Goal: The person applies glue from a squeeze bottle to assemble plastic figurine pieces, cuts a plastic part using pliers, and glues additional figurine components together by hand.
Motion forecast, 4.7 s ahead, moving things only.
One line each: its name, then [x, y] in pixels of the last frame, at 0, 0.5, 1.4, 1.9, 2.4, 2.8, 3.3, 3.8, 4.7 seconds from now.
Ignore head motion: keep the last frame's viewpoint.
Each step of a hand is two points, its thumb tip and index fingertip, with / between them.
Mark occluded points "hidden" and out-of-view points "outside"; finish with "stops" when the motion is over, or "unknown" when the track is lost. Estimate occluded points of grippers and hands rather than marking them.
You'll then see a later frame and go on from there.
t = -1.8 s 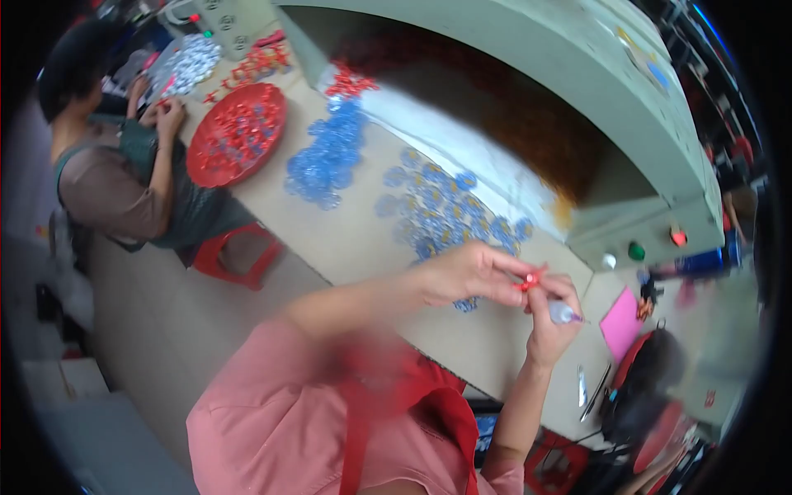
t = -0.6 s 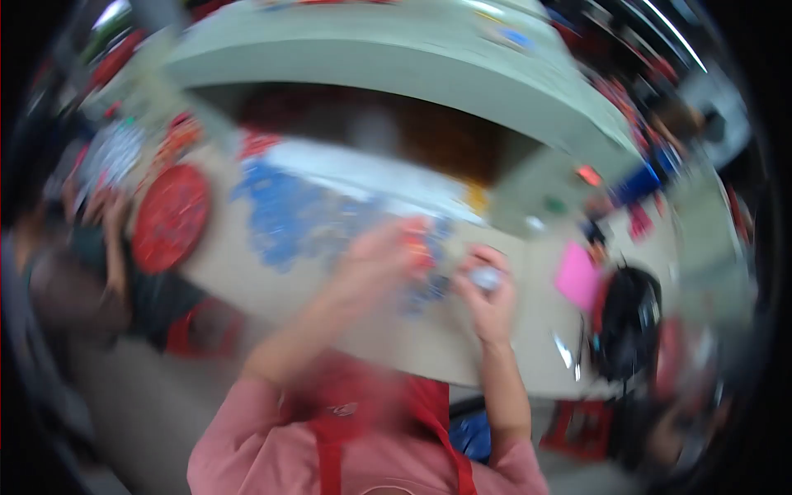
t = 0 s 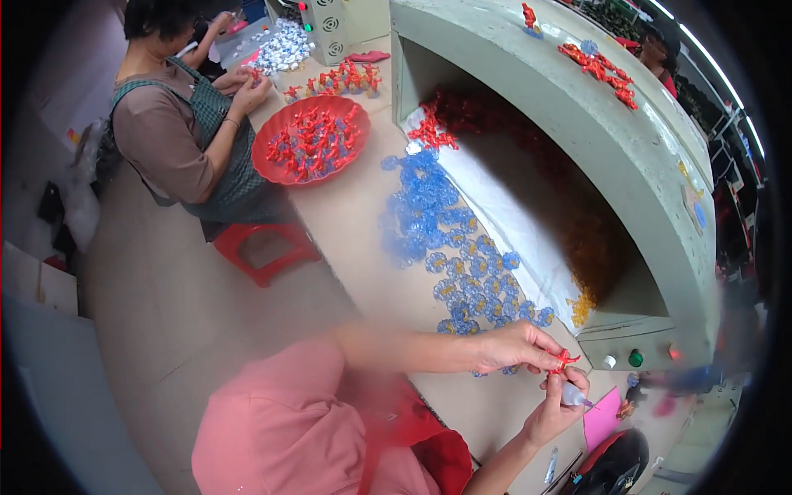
white squeeze glue bottle with purple nozzle: [572, 395] [571, 376] [543, 402] [542, 402] [545, 403] [544, 401] [539, 380] [552, 377] [537, 388]
red plastic figurine: [563, 361] [543, 317] [541, 321] [540, 323] [539, 319] [538, 322] [520, 262] [530, 294] [534, 326]
translucent blue figurine base: hidden [512, 358] [512, 358] [512, 358] [512, 358] [512, 358] [512, 358] [540, 349] [539, 349]
left hand: [559, 360]/[565, 360] [537, 305]/[547, 311] unknown
right hand: [552, 375]/[567, 371] [553, 382]/[581, 367] [533, 389]/[557, 382] [532, 388]/[555, 382] [537, 387]/[560, 383] [537, 386]/[558, 379] [522, 373]/[539, 363] [539, 361]/[545, 352] [527, 358]/[543, 356]

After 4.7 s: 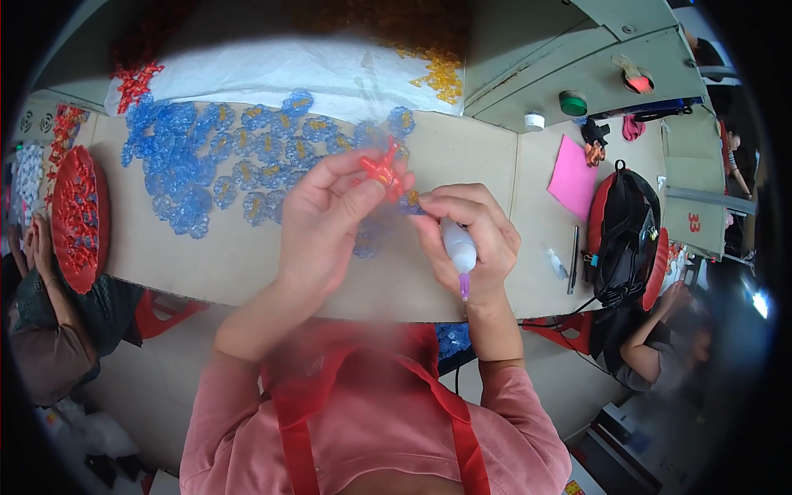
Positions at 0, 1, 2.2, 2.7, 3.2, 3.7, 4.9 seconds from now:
white squeeze glue bottle with purple nozzle: [458, 245] [453, 237] [422, 248] [428, 219] [427, 225] [464, 223] [466, 277]
red plastic figurine: [385, 171] [387, 167] [386, 167] [382, 155] [387, 159] [394, 164] [395, 207]
translucent blue figurine base: [412, 204] [408, 204] [390, 204] [400, 192] [407, 198] [423, 202] [426, 246]
left hand: [374, 185]/[377, 152] [374, 181]/[385, 157] [381, 184]/[378, 159] [373, 169]/[375, 148] [387, 184]/[390, 156] [389, 191]/[402, 156] [393, 234]/[400, 191]
right hand: [415, 212]/[431, 202] [411, 208]/[428, 190] [403, 211]/[406, 200] [402, 198]/[414, 185] [412, 203]/[423, 191] [413, 206]/[442, 185] [418, 242]/[446, 229]

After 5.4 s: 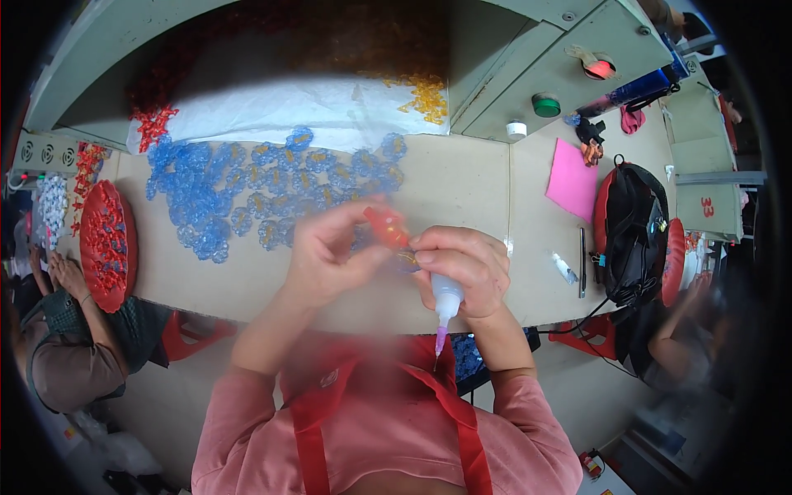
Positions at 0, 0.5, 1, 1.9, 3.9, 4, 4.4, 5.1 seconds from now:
white squeeze glue bottle with purple nozzle: [447, 295] [448, 298] [450, 301] [458, 222] [464, 234] [463, 233] [479, 229] [468, 226]
red plastic figurine: [387, 228] [386, 232] [383, 235] [388, 186] [397, 184] [398, 182] [410, 186] [161, 260]
translucent blue figurine base: [407, 260] [406, 264] [405, 267] [412, 210] [419, 213] [419, 214] [435, 212] [90, 236]
left hand: [388, 253]/[391, 214] [387, 256]/[391, 222] [385, 261]/[390, 222] [384, 209]/[393, 189] [394, 211]/[408, 189] [393, 210]/[406, 188] [409, 209]/[419, 186] [88, 245]/[85, 239]
right hand: [408, 261]/[416, 255] [413, 273]/[416, 260] [411, 273]/[417, 263] [409, 217]/[428, 168] [418, 215]/[445, 164] [417, 215]/[443, 165] [431, 215]/[462, 166] [430, 213]/[444, 173]

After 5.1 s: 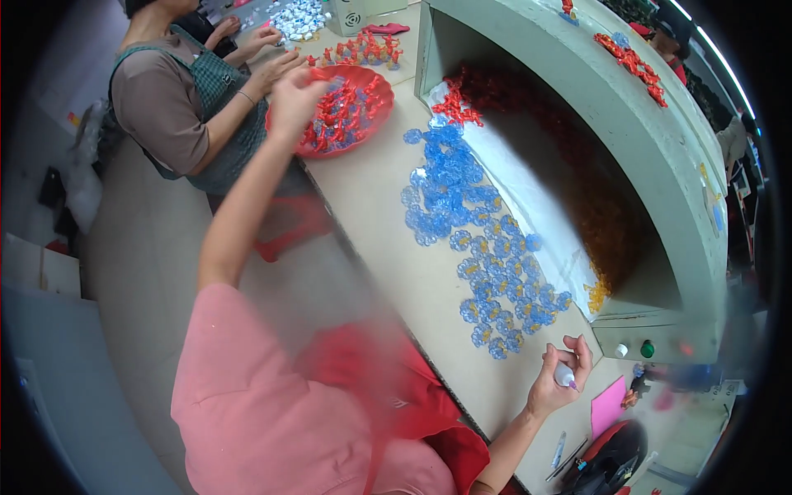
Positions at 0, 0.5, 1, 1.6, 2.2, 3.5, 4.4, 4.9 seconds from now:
white squeeze glue bottle with purple nozzle: [564, 375] [560, 370] [561, 376] [556, 367] [573, 378] [571, 403] [562, 398] [558, 394]
red plastic figurine: [376, 180] [283, 122] hidden hidden hidden hidden hidden hidden
red plastic figurine: hidden hidden hidden hidden [561, 293] [564, 316] stops
left hand: [327, 87]/[326, 80] [282, 131]/[274, 122] [293, 142]/[278, 134] [500, 107]/[497, 101] [563, 280]/[573, 273] [562, 310]/[575, 297] [554, 297]/[564, 295] [555, 302]/[566, 297]
right hand: [550, 351]/[582, 338] [551, 346]/[572, 333] [553, 348]/[572, 338] [546, 341]/[564, 336] [554, 353]/[581, 338] [561, 395]/[580, 387] [551, 384]/[577, 377] [547, 378]/[572, 373]

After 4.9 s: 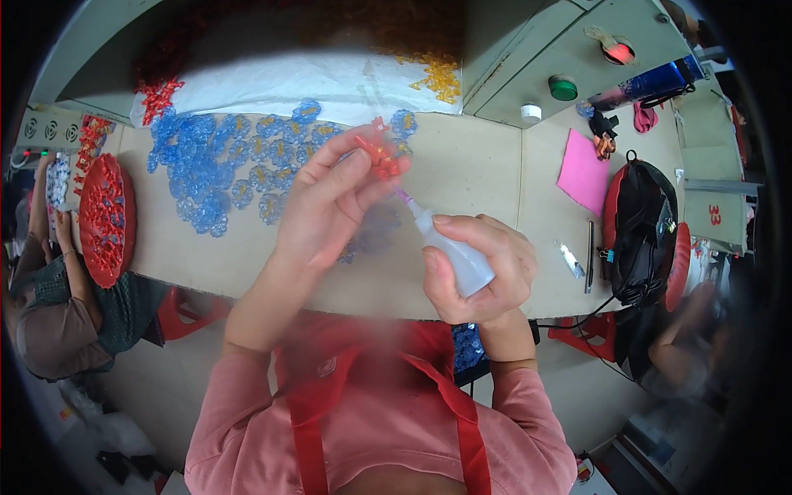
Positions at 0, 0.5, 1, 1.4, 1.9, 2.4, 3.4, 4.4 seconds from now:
white squeeze glue bottle with purple nozzle: [459, 260] [468, 260] [463, 250] [476, 166] [419, 130] [439, 143] [468, 232] [476, 232]
red plastic figurine: [380, 156] [374, 150] [376, 151] [334, 123] [323, 113] [358, 130] [394, 167] [395, 173]
translucent blue figurine base: [403, 123] [403, 123] [403, 123] [403, 123] [401, 131] [419, 143] [416, 199] [422, 203]
left hand: [355, 153]/[375, 129] [353, 150]/[372, 132] [354, 149]/[370, 135] [312, 123]/[333, 121] [299, 113]/[321, 108] [336, 129]/[357, 126] [378, 180]/[382, 152] [379, 186]/[382, 160]
right hand: [430, 246]/[450, 222] [437, 245]/[458, 221] [434, 238]/[454, 214] [463, 177]/[471, 154] [426, 138]/[416, 117] [436, 148]/[429, 124] [426, 211]/[433, 199] [432, 208]/[439, 196]

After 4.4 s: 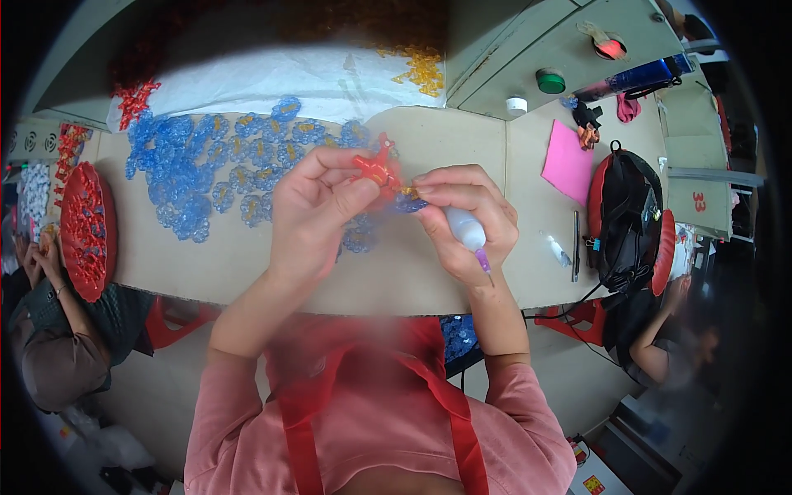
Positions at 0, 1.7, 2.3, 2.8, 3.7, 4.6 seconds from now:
white squeeze glue bottle with purple nozzle: [465, 228] [427, 231] [494, 252] [481, 264] [509, 193] [509, 193]
red plastic figurine: [380, 170] [378, 165] [435, 156] [448, 164] stops
translucent blue figurine base: [410, 200] [395, 206] [475, 225] [442, 232] [480, 323] [494, 306]
slim metal utility knife: [575, 245] [575, 245] [575, 245] [575, 245] [573, 239] [508, 307]
left hand: [365, 184]/[366, 157] [360, 170]/[370, 160] [433, 173]/[429, 159] [426, 227]/[428, 199] [466, 320]/[476, 304] [460, 302]/[488, 287]
right hand: [419, 204]/[427, 192] [390, 207]/[405, 193] [464, 227]/[482, 226] [458, 255]/[468, 250] [579, 260]/[586, 249] [501, 338]/[504, 312]

